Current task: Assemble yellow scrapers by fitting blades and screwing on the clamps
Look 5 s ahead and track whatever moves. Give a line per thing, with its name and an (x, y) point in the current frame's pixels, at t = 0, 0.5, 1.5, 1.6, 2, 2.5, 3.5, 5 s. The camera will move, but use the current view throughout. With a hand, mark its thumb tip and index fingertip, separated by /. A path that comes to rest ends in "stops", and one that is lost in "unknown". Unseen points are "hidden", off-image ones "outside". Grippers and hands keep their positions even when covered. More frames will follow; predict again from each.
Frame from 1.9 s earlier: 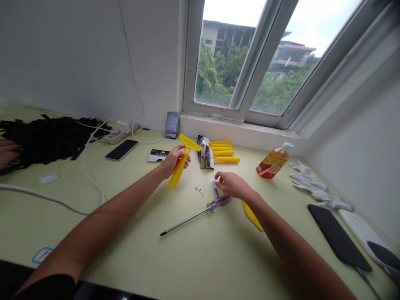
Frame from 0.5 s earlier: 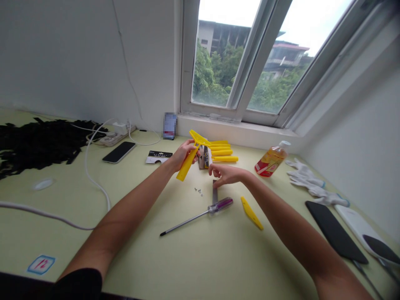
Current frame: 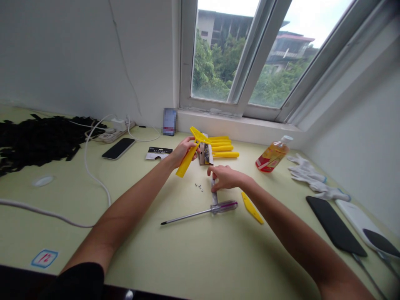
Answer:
yellow scraper handle: (190, 153) (189, 153) (189, 154) (190, 154) (191, 155) (189, 176) (195, 195) (188, 205)
metal scraper blade: (214, 196) (214, 197) (217, 193) (217, 191) (211, 191) (225, 166) (220, 174) (207, 175)
left hand: (198, 146)/(198, 139) (197, 146)/(198, 140) (197, 146)/(198, 140) (197, 146)/(198, 141) (198, 147)/(199, 142) (198, 166)/(198, 162) (209, 187)/(212, 181) (211, 174)/(206, 188)
right hand: (212, 192)/(209, 177) (213, 190)/(210, 177) (214, 191)/(211, 175) (214, 188)/(212, 174) (207, 193)/(209, 179) (220, 174)/(222, 161) (219, 179)/(216, 146) (213, 180)/(208, 155)

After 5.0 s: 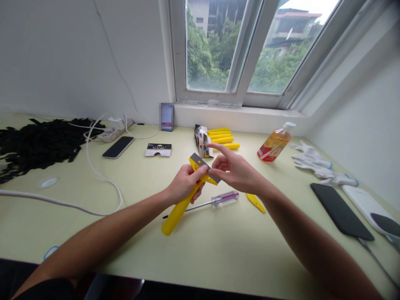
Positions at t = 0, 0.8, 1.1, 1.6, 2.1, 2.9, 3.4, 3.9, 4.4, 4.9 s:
yellow scraper handle: (187, 198) (187, 200) (186, 197) (176, 180) (175, 181) (175, 181) (182, 188) (191, 200) (191, 202) (192, 203)
metal scraper blade: (205, 167) (203, 166) (202, 165) (183, 155) (183, 155) (183, 154) (190, 157) (197, 165) (200, 166) (201, 166)
yellow clamp plate: (256, 202) (256, 202) (256, 202) (256, 202) (252, 185) (234, 159) (220, 154) (203, 166) (199, 172) (200, 173)
left hand: (209, 166)/(204, 180) (206, 163)/(202, 181) (203, 158)/(201, 173) (183, 150)/(184, 161) (183, 152)/(185, 162) (184, 152)/(186, 161) (181, 155)/(192, 163) (195, 165)/(206, 173) (198, 168)/(207, 178) (201, 169)/(208, 180)
right hand: (210, 172)/(205, 147) (207, 168)/(204, 155) (209, 161)/(207, 153) (223, 177)/(220, 178) (242, 182)/(237, 176) (232, 160)/(229, 154) (222, 154)/(222, 151) (208, 166)/(206, 162) (203, 170)/(202, 170) (203, 170)/(205, 173)

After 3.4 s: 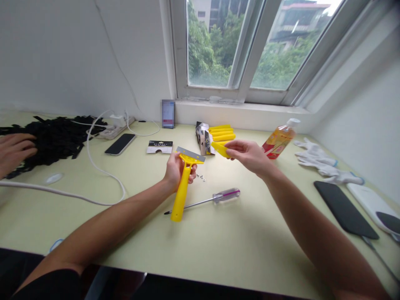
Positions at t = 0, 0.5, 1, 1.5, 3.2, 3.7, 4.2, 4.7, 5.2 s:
yellow scraper handle: (184, 184) (192, 196) (192, 198) (193, 200) (183, 173) (182, 168) (180, 168) (182, 174) (188, 192)
metal scraper blade: (191, 154) (198, 162) (202, 163) (202, 163) (187, 144) (183, 140) (186, 141) (199, 153) (205, 160)
yellow clamp plate: (222, 150) (203, 162) (198, 168) (199, 169) (190, 148) (184, 146) (179, 145) (192, 151) (205, 167)
small dark screw: hidden hidden hidden hidden hidden hidden (203, 183) (212, 167) hidden
left hand: (182, 152)/(193, 160) (196, 161)/(208, 169) (199, 165)/(208, 175) (202, 166)/(210, 177) (192, 147)/(190, 153) (188, 146)/(188, 149) (192, 148)/(192, 151) (202, 158)/(198, 161) (216, 172)/(210, 176)
right hand: (224, 151)/(224, 148) (210, 163)/(207, 159) (204, 166)/(203, 167) (204, 167)/(206, 170) unknown

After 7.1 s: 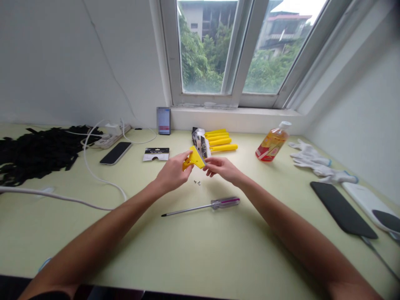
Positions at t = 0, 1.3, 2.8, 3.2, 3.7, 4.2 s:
yellow scraper handle: (186, 165) (183, 182) (176, 178) stops
metal scraper blade: (200, 154) (195, 153) (185, 148) stops
yellow clamp plate: (196, 157) (195, 158) (184, 153) stops
purple-handled screwdriver: (202, 208) (202, 208) (240, 146) (238, 148) (229, 152) (232, 148)
small dark screw: hidden (204, 162) (194, 154) (195, 156) (192, 156) hidden
left hand: (192, 166)/(193, 153) (199, 166)/(196, 172) (191, 158)/(186, 165) stops
right hand: (205, 167)/(201, 164) (205, 162)/(206, 164) (263, 141)/(274, 137) (259, 143)/(269, 139) (245, 152)/(256, 144) (249, 151)/(261, 140)

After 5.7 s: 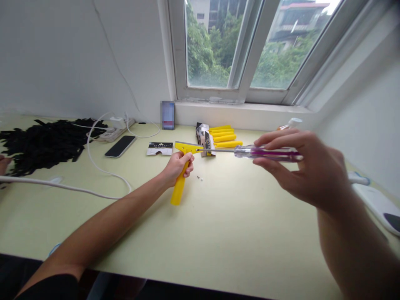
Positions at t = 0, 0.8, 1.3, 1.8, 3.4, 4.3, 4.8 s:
purple-handled screwdriver: (238, 151) (235, 155) (240, 151) (240, 150) (249, 147) (236, 154) (244, 147)
right hand: (254, 164)/(262, 151) (249, 171)/(254, 158) (257, 156)/(274, 141) (259, 155)/(274, 140) (275, 131)/(285, 139) (256, 165)/(266, 155) (269, 156)/(277, 137)

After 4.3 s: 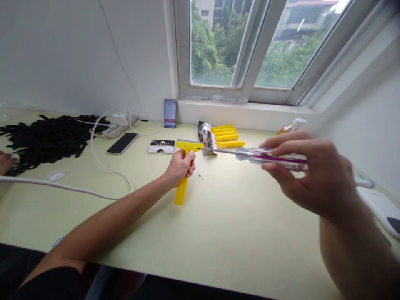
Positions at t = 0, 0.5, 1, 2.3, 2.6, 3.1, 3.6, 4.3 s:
yellow scraper handle: (184, 172) (184, 170) (188, 145) (185, 148) (189, 150) stops
metal scraper blade: (190, 141) (190, 138) hidden hidden (189, 118) (187, 122) hidden hidden
yellow clamp plate: (189, 146) (189, 144) (190, 116) (189, 122) (188, 125) (187, 128) stops
purple-handled screwdriver: (240, 153) (248, 146) hidden (253, 128) (258, 134) (251, 139) (253, 130) (268, 123)
small dark screw: (199, 149) (198, 146) (200, 118) (198, 123) (198, 124) (197, 127) (196, 127) hidden
left hand: (198, 151)/(192, 157) (199, 149)/(194, 154) (201, 124)/(196, 131) (198, 128)/(193, 134) (199, 129)/(198, 136) (197, 130)/(203, 134) (197, 131)/(200, 135) (197, 132)/(200, 138)
right hand: (260, 165)/(271, 154) (273, 156)/(283, 136) unknown

